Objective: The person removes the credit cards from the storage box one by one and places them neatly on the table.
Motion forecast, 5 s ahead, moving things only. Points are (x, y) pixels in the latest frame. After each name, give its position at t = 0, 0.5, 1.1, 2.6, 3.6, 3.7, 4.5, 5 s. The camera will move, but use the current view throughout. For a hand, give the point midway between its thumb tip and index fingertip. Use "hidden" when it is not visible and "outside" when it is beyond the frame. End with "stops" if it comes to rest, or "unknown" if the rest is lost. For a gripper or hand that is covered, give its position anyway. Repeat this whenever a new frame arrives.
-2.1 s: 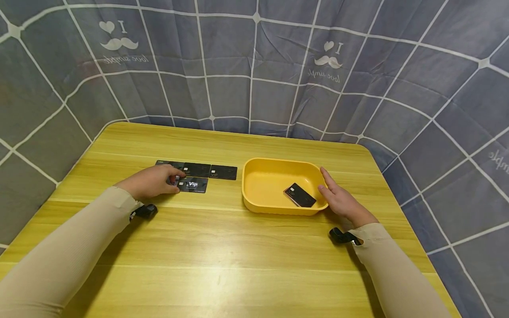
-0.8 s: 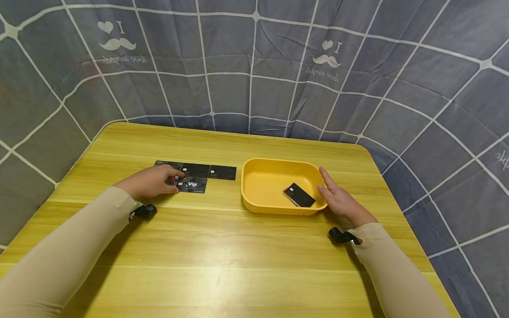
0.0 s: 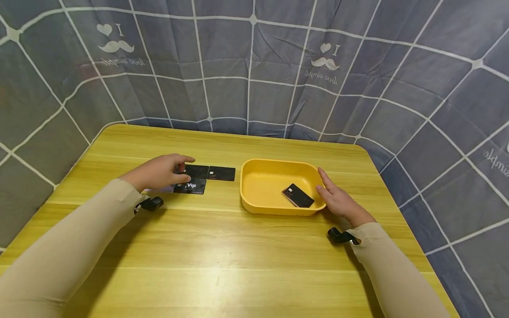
left hand: (190, 170) (215, 164) (265, 166) (295, 191) (291, 195) stops

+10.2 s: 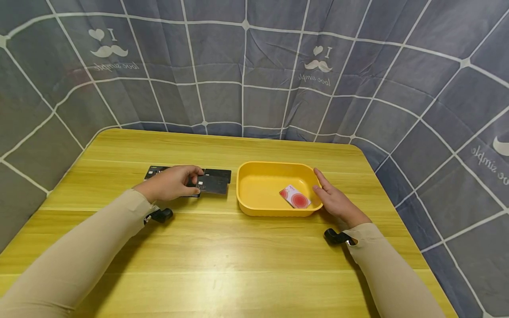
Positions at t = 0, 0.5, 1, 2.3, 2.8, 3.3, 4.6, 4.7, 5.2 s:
plain black chip card: (212, 184) (213, 185) (215, 187) (215, 190) (214, 190) (214, 189) (227, 204) (227, 204) (232, 199)
left hand: (199, 184) (200, 185) (201, 187) (202, 191) (202, 190) (202, 189) (207, 198) stops

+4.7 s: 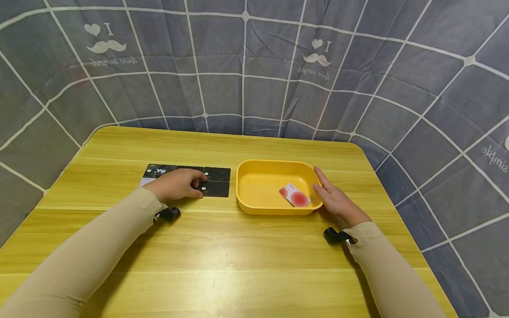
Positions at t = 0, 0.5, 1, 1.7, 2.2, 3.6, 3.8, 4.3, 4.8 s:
left hand: (203, 188) (204, 187) (204, 169) (241, 155) (278, 165) (288, 189) stops

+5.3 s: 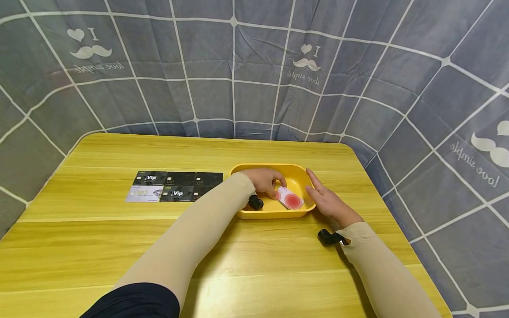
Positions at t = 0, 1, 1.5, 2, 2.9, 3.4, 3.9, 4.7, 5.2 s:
pink and white card with red circle: (289, 198) (292, 192) (293, 191) (293, 186) (283, 171) (250, 166) (197, 177) (143, 210) (143, 213)
left hand: (279, 194) (281, 187) (282, 185) (283, 180) (270, 166) (235, 161) (180, 175) (126, 209) (129, 211)

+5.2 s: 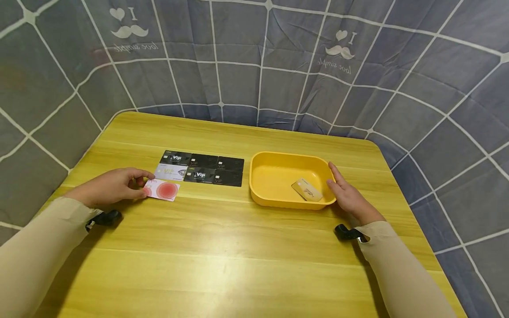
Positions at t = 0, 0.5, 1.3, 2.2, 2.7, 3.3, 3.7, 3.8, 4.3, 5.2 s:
left hand: (150, 188) (151, 188) (153, 189) (154, 187) (172, 170) (236, 156) (267, 154) (274, 155) (297, 168) (301, 190)

